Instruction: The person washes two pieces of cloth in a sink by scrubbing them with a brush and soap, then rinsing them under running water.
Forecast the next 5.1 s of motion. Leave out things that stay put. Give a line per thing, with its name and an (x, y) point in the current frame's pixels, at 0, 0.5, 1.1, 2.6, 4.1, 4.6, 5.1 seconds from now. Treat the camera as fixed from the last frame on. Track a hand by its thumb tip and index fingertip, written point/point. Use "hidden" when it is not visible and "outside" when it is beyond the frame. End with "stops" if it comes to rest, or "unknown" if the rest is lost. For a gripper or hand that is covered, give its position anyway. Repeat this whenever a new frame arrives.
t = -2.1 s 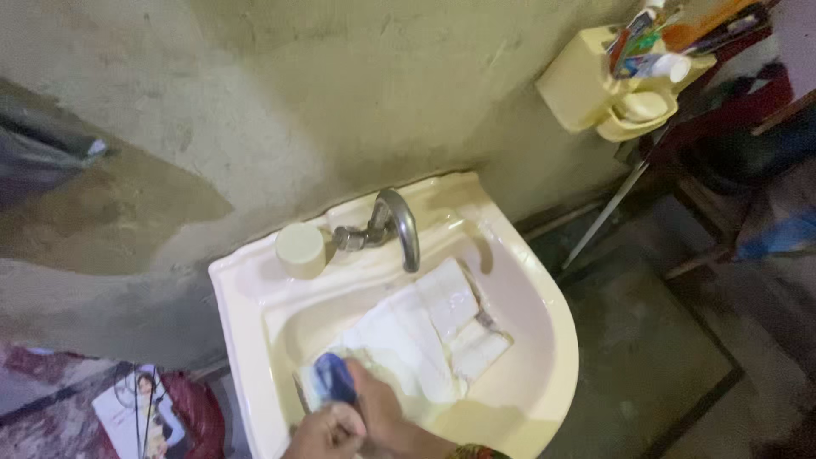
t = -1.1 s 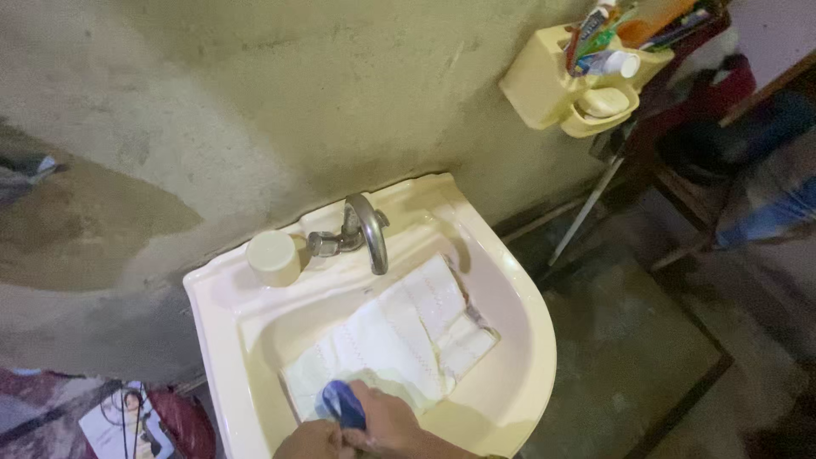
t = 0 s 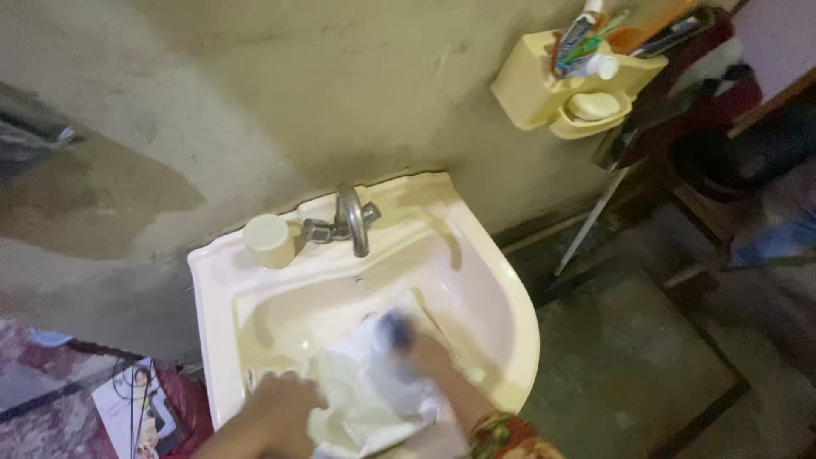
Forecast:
blue scrub brush: (396, 334) (403, 315) (357, 374) (414, 348) (501, 242) (442, 312) (407, 336)
white cloth: (363, 382) (345, 375) (361, 359) (360, 367) (360, 367) (343, 334) (344, 337)
left hand: (306, 445)/(313, 429) (327, 458)/(330, 442) (335, 451)/(337, 432) outside/(315, 368) (276, 363)/(285, 354) (267, 358)/(224, 340) (302, 399)/(275, 368)
right hand: (401, 342)/(418, 309) (394, 336)/(414, 308) (364, 388)/(371, 346) (414, 361)/(423, 341) (516, 236)/(498, 232) (440, 308)/(436, 308) (399, 337)/(401, 332)

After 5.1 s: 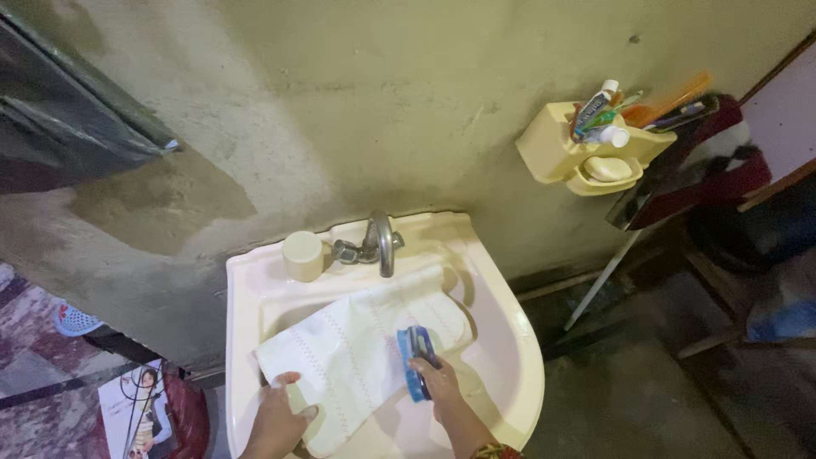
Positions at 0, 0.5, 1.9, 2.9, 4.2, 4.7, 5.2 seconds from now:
blue scrub brush: (418, 362) (455, 374) (365, 379) (337, 366) (444, 345) (438, 359) (402, 359)
white cloth: (360, 354) (373, 363) (398, 351) (400, 350) (387, 366) (389, 356) (365, 376)
left hand: (314, 411)/(292, 377) (315, 407)/(306, 370) (316, 424)/(323, 391) (318, 414)/(316, 388) (339, 442)/(345, 418) (349, 423)/(349, 416) (275, 387)/(287, 375)
right hand: (411, 361)/(413, 358) (443, 375)/(451, 372) (376, 387)/(392, 360) (338, 374)/(350, 352) (439, 358)/(453, 333) (431, 378)/(451, 344) (389, 369)/(406, 347)

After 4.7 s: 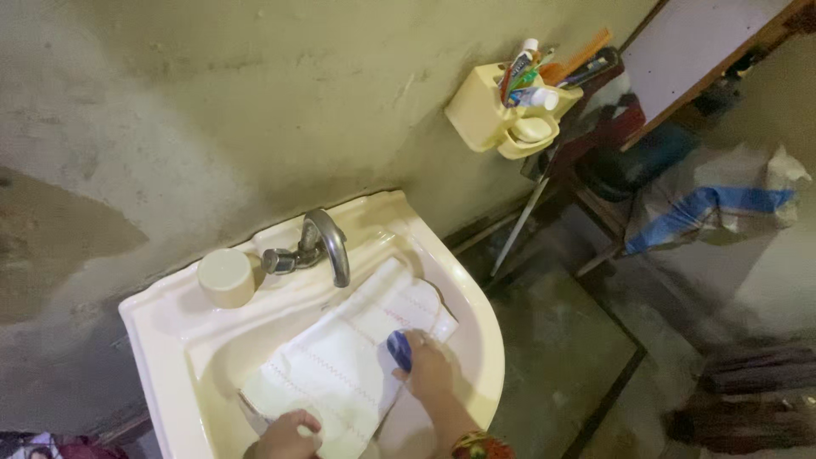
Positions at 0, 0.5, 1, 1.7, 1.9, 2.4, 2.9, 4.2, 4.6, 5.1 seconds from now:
blue scrub brush: (402, 351) (367, 361) (402, 325) (353, 390) (370, 380) (363, 381) (311, 437) (381, 310) (328, 401) (341, 369)
white cloth: (347, 357) (333, 391) (351, 367) (344, 371) (342, 375) (342, 375) (339, 382) (339, 379) (336, 372) (329, 381)
left hand: (317, 439)/(315, 431) (228, 437)/(239, 416) (294, 442)/(288, 411) outside/(331, 430) outside/(326, 442) outside/(326, 443) outside outside outside/(302, 458) outside/(303, 457)
right hand: (399, 371)/(412, 333) (356, 377)/(368, 347) (399, 344)/(408, 317) (349, 409)/(360, 370) (369, 396)/(378, 357) (361, 397)/(370, 357) outside/(315, 423) (379, 320)/(386, 292) (332, 419)/(334, 375) (338, 386)/(349, 348)

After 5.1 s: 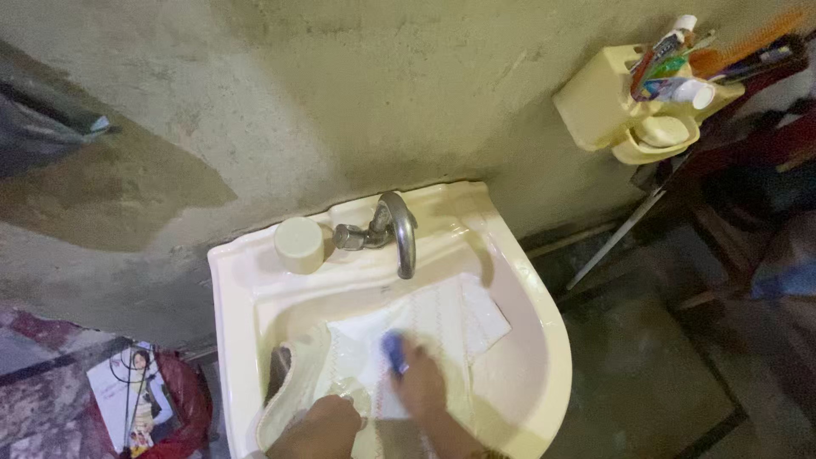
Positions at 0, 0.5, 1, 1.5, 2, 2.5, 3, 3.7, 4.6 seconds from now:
blue scrub brush: (395, 354) (407, 327) (426, 305) (465, 328) (465, 372) (397, 401) (362, 422) (478, 383) (444, 365)
white cloth: (383, 365) (380, 361) (385, 362) (395, 373) (377, 386) (365, 412) (376, 382) (420, 456) (420, 456)
left hand: (344, 449)/(348, 429) (351, 445)/(351, 430) (359, 438)/(357, 428) (331, 439)/(347, 428) (329, 442)/(332, 438) (322, 456)/(340, 377) (332, 438)/(330, 436) (338, 269)/(330, 268) (343, 291)/(346, 282)
right hand: (391, 370)/(407, 335) (398, 344)/(416, 312) (414, 312)/(445, 302) (453, 341)/(477, 311) (448, 385)/(474, 360) (380, 406)/(405, 384) (345, 433)/(375, 399) (474, 374)/(472, 363) (431, 363)/(447, 341)

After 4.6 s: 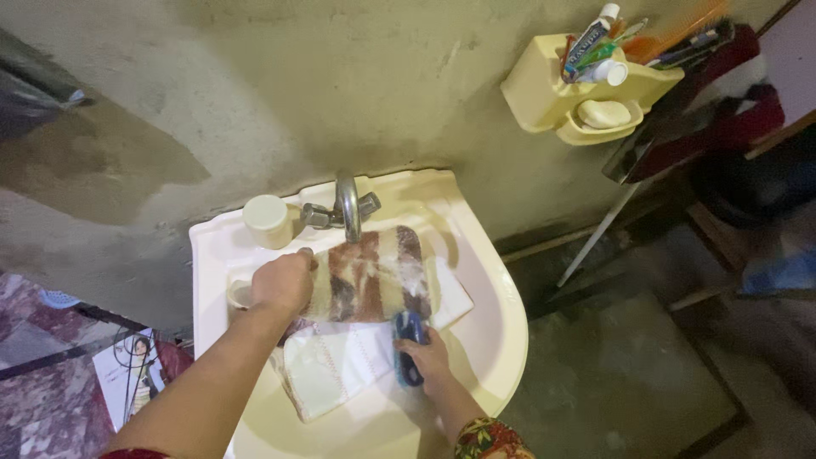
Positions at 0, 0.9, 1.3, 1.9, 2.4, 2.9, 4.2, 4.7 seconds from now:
blue scrub brush: (409, 348) (433, 416) (410, 354) (377, 326) (345, 352) (351, 355) (367, 333) (383, 317)
brown patterned cloth: (357, 279) (353, 310) (338, 307) (351, 319) (347, 330) (355, 334) (361, 326) (370, 325)
left hand: (304, 270)/(309, 264) (322, 262)/(322, 254) (350, 359)/(365, 350) (342, 439)/(339, 395) (328, 448)/(335, 413) (335, 443)/(330, 411) (342, 436)/(341, 381) (348, 435)/(343, 378)
right hand: (396, 345)/(414, 326) (426, 429)/(431, 406) (396, 369)/(409, 332) (373, 340)/(389, 313) (350, 355)/(356, 335) (358, 347)/(383, 303) (364, 353)/(369, 322) (380, 329)/(399, 294)

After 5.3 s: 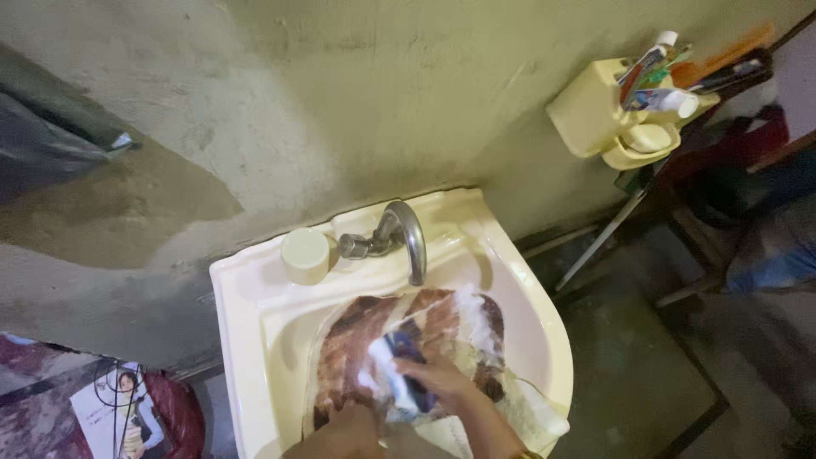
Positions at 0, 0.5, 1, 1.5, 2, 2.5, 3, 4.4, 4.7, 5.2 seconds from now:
blue scrub brush: (405, 370) (406, 362) (396, 360) (396, 360) (396, 360) (396, 360) (396, 360) (406, 328) (408, 324) (393, 336)
left hand: (388, 445)/(379, 400) (360, 419)/(358, 388) (343, 387)/(341, 369) (332, 371)/(333, 351) (415, 305)/(413, 311) (406, 273)/(407, 297) (414, 291)/(405, 300) (370, 334)/(366, 320) (380, 331)/(378, 316) (374, 321)/(367, 317)
right hand: (392, 374)/(393, 363) (392, 362)/(412, 333) (415, 234)/(427, 226) (401, 225)/(396, 225) (404, 247)/(393, 230) (395, 240)/(398, 231) (410, 291)/(386, 295) (398, 346)/(400, 306) (401, 339)/(406, 301) (390, 313)/(392, 305)

